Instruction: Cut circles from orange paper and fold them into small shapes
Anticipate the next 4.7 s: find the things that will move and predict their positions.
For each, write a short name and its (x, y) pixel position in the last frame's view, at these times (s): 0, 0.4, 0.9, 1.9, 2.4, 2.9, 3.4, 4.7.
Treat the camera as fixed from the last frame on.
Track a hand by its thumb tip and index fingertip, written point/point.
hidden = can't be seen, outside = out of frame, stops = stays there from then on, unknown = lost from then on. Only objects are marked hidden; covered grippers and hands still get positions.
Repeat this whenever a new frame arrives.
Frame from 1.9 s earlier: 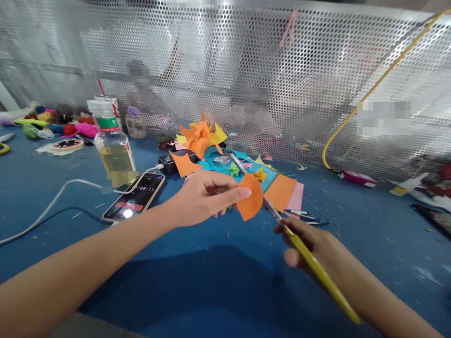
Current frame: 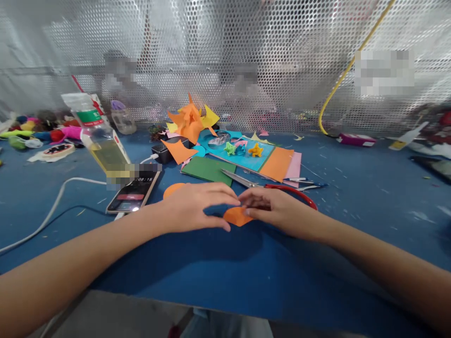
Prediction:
folded orange paper piece: (237, 216) (233, 221) (238, 228) (230, 238) (229, 240) (231, 240) (232, 238) (236, 217)
left hand: (230, 225)/(237, 206) (223, 223)/(225, 226) (223, 217)/(229, 226) (227, 227)/(226, 231) (226, 229)/(230, 235) (226, 230)/(227, 240) (224, 233)/(222, 242) (228, 215)/(231, 218)
right hand: (244, 212)/(237, 206) (236, 226)/(231, 223) (237, 214)/(234, 214) (239, 226)/(238, 234) (242, 230)/(234, 233) (242, 231)/(236, 238) (245, 231)/(244, 240) (244, 219)/(241, 217)

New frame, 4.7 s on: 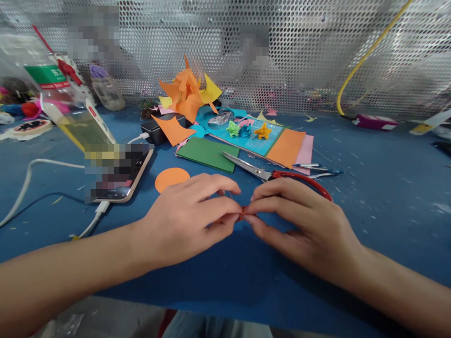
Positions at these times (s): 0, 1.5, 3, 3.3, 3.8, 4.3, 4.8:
folded orange paper piece: (241, 214) (239, 204) (245, 218) (244, 219) (244, 223) (245, 219) (248, 220)
left hand: (231, 212)/(234, 215) (229, 208)/(234, 216) (238, 213)/(242, 216) (238, 215)/(242, 219) (234, 210)/(237, 213) (236, 213)/(235, 212) (238, 204)/(238, 198)
right hand: (251, 216)/(248, 214) (248, 210)/(243, 211) (250, 215)/(253, 223) (250, 218)/(254, 225) (253, 214)/(254, 220) (253, 215)/(254, 221) (255, 209)/(258, 213)

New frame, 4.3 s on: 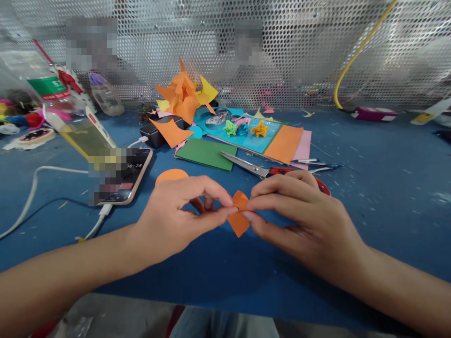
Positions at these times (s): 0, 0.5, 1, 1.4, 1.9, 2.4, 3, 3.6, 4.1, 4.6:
folded orange paper piece: (239, 215) (242, 215) (239, 217) (243, 216) (241, 217) (240, 217) (243, 216) (244, 227) (239, 220) (235, 210)
left hand: (231, 210)/(229, 208) (232, 200)/(233, 196) (228, 209)/(225, 215) (231, 207)/(235, 208) (231, 209)/(234, 209) (232, 212)/(236, 213) (236, 214)/(232, 214) (238, 227)/(239, 228) (231, 214)/(240, 209) (229, 218)/(232, 221)
right hand: (247, 211)/(248, 216) (249, 205)/(251, 209) (246, 210)/(250, 214) (248, 207)/(251, 209) (247, 208)/(250, 214) (247, 214)/(250, 221) (248, 213)/(253, 219) (243, 214)/(245, 221) (246, 208)/(245, 214) (243, 215)/(238, 220)

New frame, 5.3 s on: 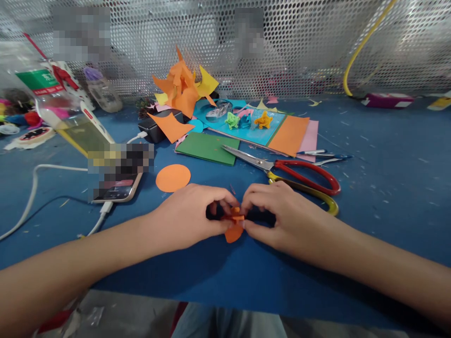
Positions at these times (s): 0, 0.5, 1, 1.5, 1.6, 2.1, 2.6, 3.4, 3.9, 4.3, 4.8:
folded orange paper piece: (234, 224) (233, 224) (236, 224) (232, 225) (232, 224) (233, 227) (232, 228) (230, 226) (230, 226) (228, 218) (231, 221)
left hand: (231, 223)/(235, 214) (224, 221)/(226, 227) (233, 228)/(230, 229) (228, 216)/(225, 218) (227, 214)/(226, 217) (228, 212)/(231, 217) (232, 211)/(228, 213) (223, 213)/(227, 208) (222, 213)/(225, 211) (236, 218)/(229, 218) (234, 220)/(229, 217)
right hand: (245, 220)/(245, 221) (242, 224)/(240, 221) (244, 218)/(237, 222) (244, 218)/(240, 224) (243, 217)/(240, 224) (239, 210)/(233, 212) (241, 212)/(234, 213) (249, 208)/(234, 211) (239, 207)/(233, 208) (241, 213)/(245, 216) (250, 214)/(246, 219)

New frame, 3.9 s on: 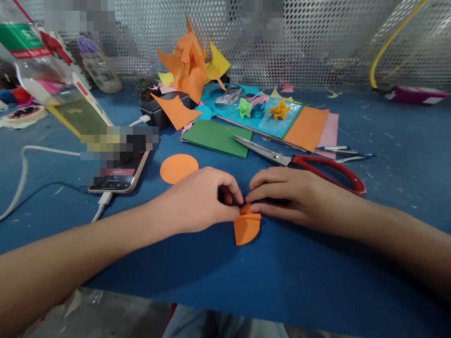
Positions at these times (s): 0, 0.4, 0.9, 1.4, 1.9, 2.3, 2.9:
folded orange paper piece: (247, 225) (244, 216) (247, 219) (248, 227) stops
left hand: (238, 211)/(240, 208) (256, 217)/(246, 216) (252, 220)/(245, 214) (250, 226)/(242, 219) (247, 225)/(245, 221) (254, 227)/(239, 226) (254, 227)/(232, 225)
right hand: (259, 205)/(250, 205) (259, 211)/(263, 214) (269, 213)/(266, 218) (264, 214)/(264, 219) (267, 214)/(262, 224) (272, 218)/(267, 229) (273, 216)/(272, 228)

